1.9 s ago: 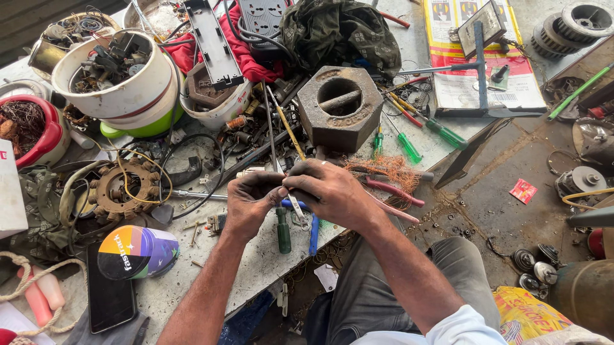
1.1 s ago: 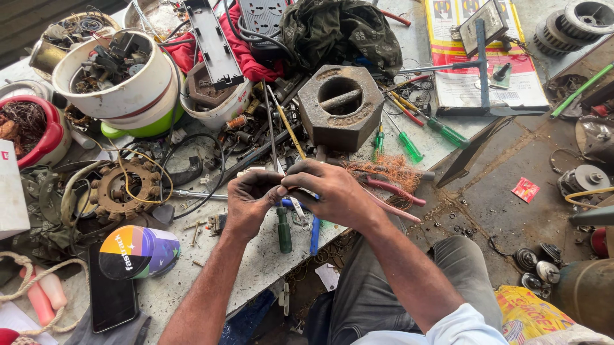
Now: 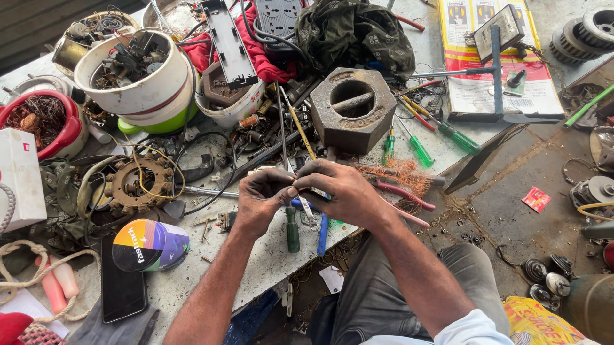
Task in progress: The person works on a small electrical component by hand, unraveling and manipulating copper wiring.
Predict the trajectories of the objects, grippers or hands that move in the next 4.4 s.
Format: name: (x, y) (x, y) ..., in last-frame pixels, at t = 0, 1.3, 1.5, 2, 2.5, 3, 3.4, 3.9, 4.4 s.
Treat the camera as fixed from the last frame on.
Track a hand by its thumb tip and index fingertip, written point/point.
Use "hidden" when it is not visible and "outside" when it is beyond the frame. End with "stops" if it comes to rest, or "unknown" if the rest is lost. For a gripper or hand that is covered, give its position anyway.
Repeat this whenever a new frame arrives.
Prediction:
tangle of thin copper wire: (405, 174) (405, 174) (405, 174) (405, 174) (405, 174) (405, 174) (407, 175) (410, 176) (394, 167)
right hand: (301, 201)/(295, 186) (304, 194)/(297, 181) (299, 200)/(291, 175) (315, 188)/(310, 177) (306, 195)/(297, 181) (325, 183)/(315, 176) (354, 179)/(343, 160) (334, 162)/(330, 157) (304, 191)/(298, 179)

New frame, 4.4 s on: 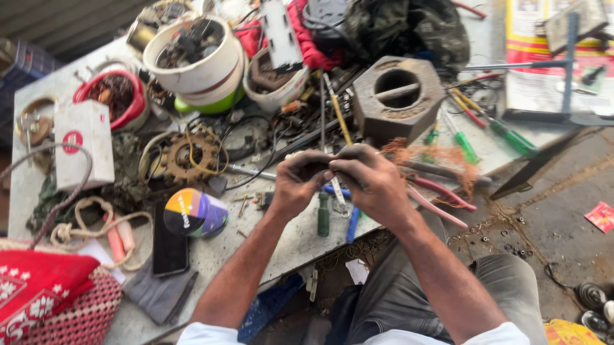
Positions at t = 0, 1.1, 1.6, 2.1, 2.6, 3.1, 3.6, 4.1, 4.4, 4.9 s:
left hand: (331, 173)/(331, 160) (322, 197)/(321, 184) (321, 195)/(321, 184) (321, 194)/(322, 183) (320, 192)/(319, 182) stops
right hand: (335, 176)/(331, 163) (330, 194)/(324, 185) (330, 192)/(322, 183) (326, 196)/(320, 184) (334, 189)/(324, 173) (327, 192)/(321, 173) (334, 190)/(326, 175) (330, 193)/(321, 176) (337, 178)/(335, 171) (342, 171)/(347, 159)

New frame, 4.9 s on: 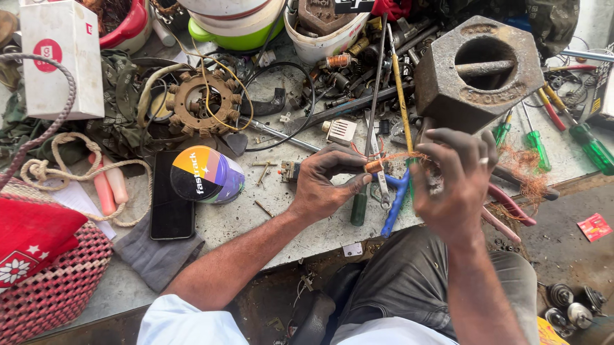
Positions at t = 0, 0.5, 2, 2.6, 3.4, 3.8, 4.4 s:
small copper coil bobbin: (374, 166) (373, 170) (375, 175) (375, 174) (369, 177) (370, 181) (365, 179)
left hand: (368, 181)/(366, 166) (366, 180)/(366, 166) (367, 185)/(369, 171) (367, 183)/(367, 163) (361, 184)/(362, 172) (358, 185)/(358, 172) (355, 184)/(354, 173)
right hand: (407, 160)/(419, 148) (378, 182)/(378, 172) (384, 191)/(381, 175) (382, 193)/(382, 176) (374, 192)/(378, 178) (366, 192)/(368, 171) (378, 190)/(383, 170)

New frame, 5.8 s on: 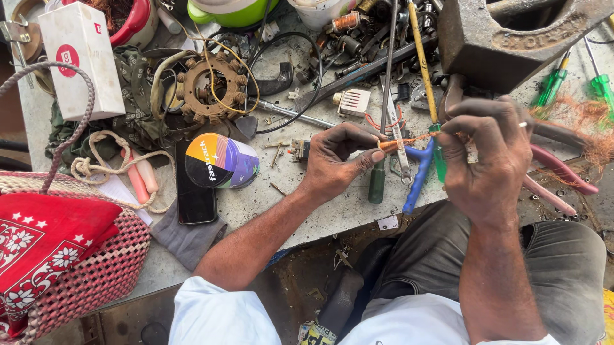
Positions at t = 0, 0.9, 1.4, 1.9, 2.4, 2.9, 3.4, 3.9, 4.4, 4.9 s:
small copper coil bobbin: (389, 146) (392, 147) (393, 146) (393, 148) (386, 147) (395, 149) (394, 148) (393, 153) (393, 147) (398, 156)
tangle of thin copper wire: (571, 129) (569, 125) (563, 118) (563, 118) (570, 116) (571, 114) (567, 113) (567, 110) (566, 116) (547, 122)
left hand: (378, 158)/(376, 145) (380, 159)/(378, 141) (381, 165)/(384, 142) (387, 166)/(385, 147) (380, 158)/(380, 143) (386, 165)/(387, 146) (387, 166)/(385, 148) (386, 168)/(387, 150) (386, 162)/(383, 143) (389, 171)/(391, 150)
right hand: (442, 126)/(452, 129) (416, 138)/(427, 140) (396, 151)/(399, 139) (405, 150)/(400, 150) (430, 132)/(427, 129) (412, 144)/(415, 142) (401, 154)/(409, 153) (414, 147)/(425, 148) (434, 135)/(441, 131) (401, 166)/(405, 154)

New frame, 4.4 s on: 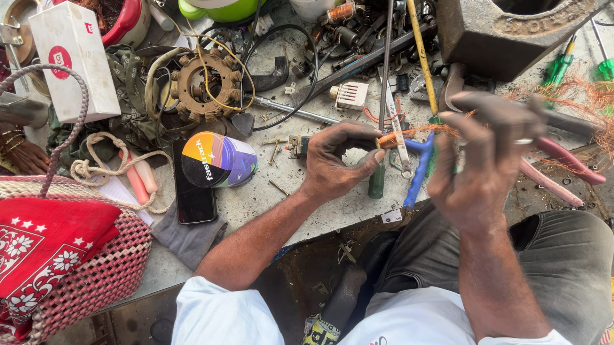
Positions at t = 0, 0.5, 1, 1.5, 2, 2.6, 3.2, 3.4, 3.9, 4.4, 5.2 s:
tangle of thin copper wire: (566, 103) (545, 110) (545, 110) (545, 110) (545, 110) (545, 110) (568, 106) (555, 109) (544, 108) stops
right hand: (430, 127)/(436, 123) (396, 161)/(399, 148) (387, 165)/(388, 148) (393, 165)/(395, 151) (389, 167)/(389, 150) (401, 156)/(407, 143) (422, 133)/(429, 135) (404, 146)/(411, 128) (394, 160)/(399, 143) (397, 158)/(402, 143) (385, 169)/(386, 143)

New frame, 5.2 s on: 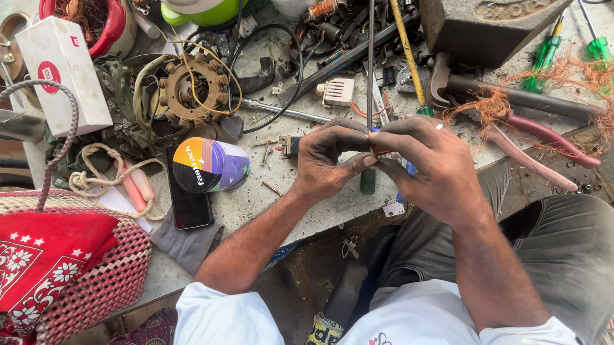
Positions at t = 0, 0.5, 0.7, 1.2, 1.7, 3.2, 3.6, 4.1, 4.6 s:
small copper coil bobbin: (380, 148) (378, 142) (379, 141) (369, 138) (364, 132) (371, 133) (374, 139) (379, 146) (376, 146)
tangle of thin copper wire: (532, 96) (541, 90) (555, 90) (593, 81) (583, 66) (555, 81) (528, 88) stops
left hand: (370, 160)/(369, 143) (369, 155)/(367, 139) (368, 149)/(369, 136) (362, 151)/(359, 136) (357, 147)/(354, 135) (368, 152)/(362, 139) (367, 158)/(360, 133) (371, 160)/(368, 143) (368, 159)/(366, 143)
right hand: (377, 165)/(376, 138) (414, 141)/(417, 133) (410, 144)/(415, 128) (418, 131)/(426, 126) (492, 99)/(484, 104) (437, 107)/(438, 111) (373, 156)/(368, 139) (386, 155)/(389, 144) (381, 161)/(381, 145)

